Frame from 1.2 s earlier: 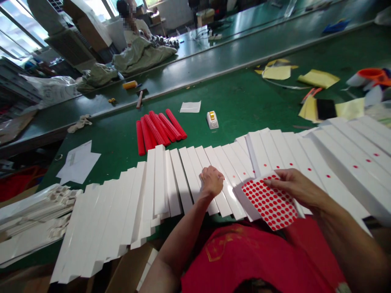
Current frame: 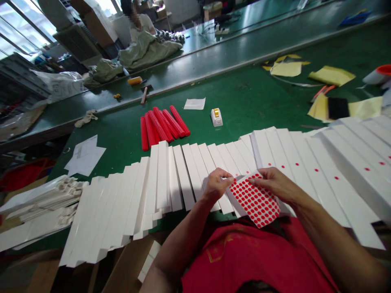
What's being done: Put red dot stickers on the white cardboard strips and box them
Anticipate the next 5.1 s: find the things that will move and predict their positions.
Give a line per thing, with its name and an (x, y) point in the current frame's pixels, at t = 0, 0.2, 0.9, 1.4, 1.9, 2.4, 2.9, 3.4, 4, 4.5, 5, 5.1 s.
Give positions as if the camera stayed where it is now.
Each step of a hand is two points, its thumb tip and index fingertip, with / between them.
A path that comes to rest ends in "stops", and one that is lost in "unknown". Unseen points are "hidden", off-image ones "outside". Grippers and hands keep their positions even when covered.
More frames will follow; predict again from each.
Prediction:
sheet of red dot stickers: (255, 199) (255, 200) (255, 201) (261, 201) (252, 195) (250, 195) (240, 194) (229, 189) (221, 187) (233, 195) stops
left hand: (231, 178)/(231, 180) (215, 174)/(215, 175) (213, 176)/(213, 177) (190, 146)/(187, 140) (191, 152)/(188, 151) (197, 149)/(198, 148) (199, 148)/(201, 143) (197, 150)/(198, 148) (205, 173)/(207, 174) (201, 173)/(202, 175) (202, 175)/(203, 178) (202, 175)/(203, 179)
right hand: (248, 183)/(253, 186) (247, 184)/(255, 187) (247, 184)/(255, 186) (253, 179)/(259, 187) (247, 180)/(252, 182) (243, 178)/(249, 184) (234, 177)/(240, 181) (226, 173)/(232, 176) (215, 173)/(223, 175) (227, 179)/(232, 183) stops

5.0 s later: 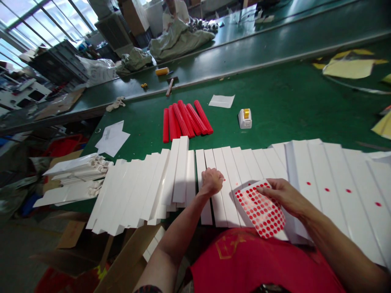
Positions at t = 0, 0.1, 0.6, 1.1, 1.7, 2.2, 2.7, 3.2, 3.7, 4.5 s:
sheet of red dot stickers: (261, 209) (260, 209) (253, 204) (252, 204) (250, 204) (250, 204) (250, 205) (250, 206) (248, 206) (263, 218)
left hand: (222, 178)/(222, 182) (222, 178)/(222, 183) (226, 182)/(225, 187) (218, 181)/(219, 184) (213, 181)/(211, 179) (225, 190)/(226, 194) (212, 180)/(213, 184) (200, 179)/(202, 181) (199, 179)/(201, 181) (207, 200)/(200, 191)
right hand: (256, 190)/(259, 195) (255, 190)/(258, 194) (248, 187)/(252, 191) (247, 187)/(252, 191) (245, 188)/(250, 192) (244, 188)/(248, 191) (244, 189)/(250, 193) (244, 188)/(249, 192) (242, 190)/(248, 193) (254, 196)/(260, 205)

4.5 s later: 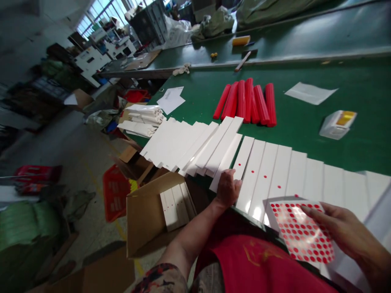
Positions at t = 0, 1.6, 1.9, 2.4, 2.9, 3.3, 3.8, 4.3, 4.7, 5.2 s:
sheet of red dot stickers: (301, 230) hidden (325, 242) (249, 188) (227, 176) (216, 172) (230, 148) (229, 134) (225, 138) (220, 137)
bunch of white cardboard strips: (214, 148) (214, 148) (214, 148) (208, 149) (207, 149) (205, 150) (209, 151) (205, 152) (203, 153) (202, 155)
left hand: (239, 182)/(236, 171) (243, 184)/(237, 173) (211, 183)/(211, 174) (192, 142)/(187, 137) (191, 149)/(184, 141) (192, 147)/(184, 138) (190, 145)/(185, 139) (184, 145)/(176, 138) (188, 143)/(179, 139) unknown

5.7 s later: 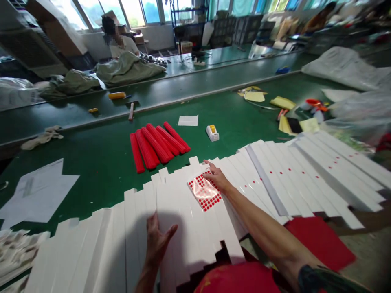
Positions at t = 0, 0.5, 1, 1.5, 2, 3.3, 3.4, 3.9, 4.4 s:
sheet of red dot stickers: (205, 191) (242, 176) (256, 176) (325, 249) (311, 245) (278, 222) (276, 223) (271, 222) (262, 219)
bunch of white cardboard strips: (195, 220) (228, 202) (228, 198) (224, 198) (224, 198) (222, 185) stops
left hand: (179, 220)/(165, 209) (210, 193)/(194, 190) (205, 179)/(192, 176) (223, 150)/(221, 148) (225, 154)/(223, 150) (265, 205)/(244, 187) (264, 206)/(243, 188) (266, 209)/(248, 191) (254, 201)/(238, 187)
right hand: (204, 175)/(205, 178) (241, 162)/(236, 156) (257, 159)/(247, 152) (309, 226)/(300, 231) (300, 221)/(292, 224) (273, 202)/(263, 196) (275, 205)/(266, 203) (273, 203)/(267, 208) (268, 197)/(266, 205)

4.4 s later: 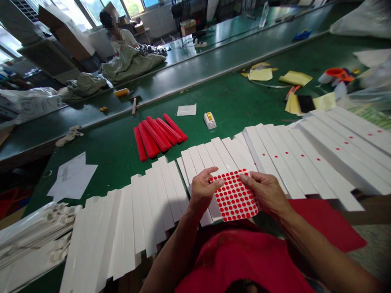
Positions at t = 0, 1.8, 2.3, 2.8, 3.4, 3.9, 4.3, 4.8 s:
sheet of red dot stickers: (234, 195) (268, 220) (268, 215) (262, 210) (258, 210) (257, 207) (252, 206) (249, 204)
left hand: (226, 180)/(219, 169) (243, 165)/(244, 168) (242, 165)/(239, 161) (260, 182)/(257, 182) (231, 166)/(232, 169) (246, 178)/(244, 185) (240, 179)/(240, 181) (219, 168)/(221, 171)
right hand: (241, 176)/(242, 184) (270, 197)/(273, 208) (271, 192)/(275, 204) (263, 187)/(268, 198) (259, 189)/(268, 199) (258, 185)/(266, 196) (251, 185)/(261, 194) (246, 184)/(258, 193)

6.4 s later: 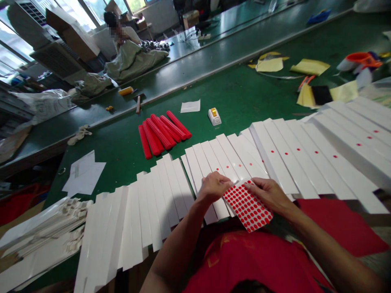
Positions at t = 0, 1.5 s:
sheet of red dot stickers: (247, 206) (239, 204)
left hand: (230, 183)/(230, 186) (221, 186)/(221, 187)
right hand: (244, 185)/(254, 194) (235, 185)/(245, 193)

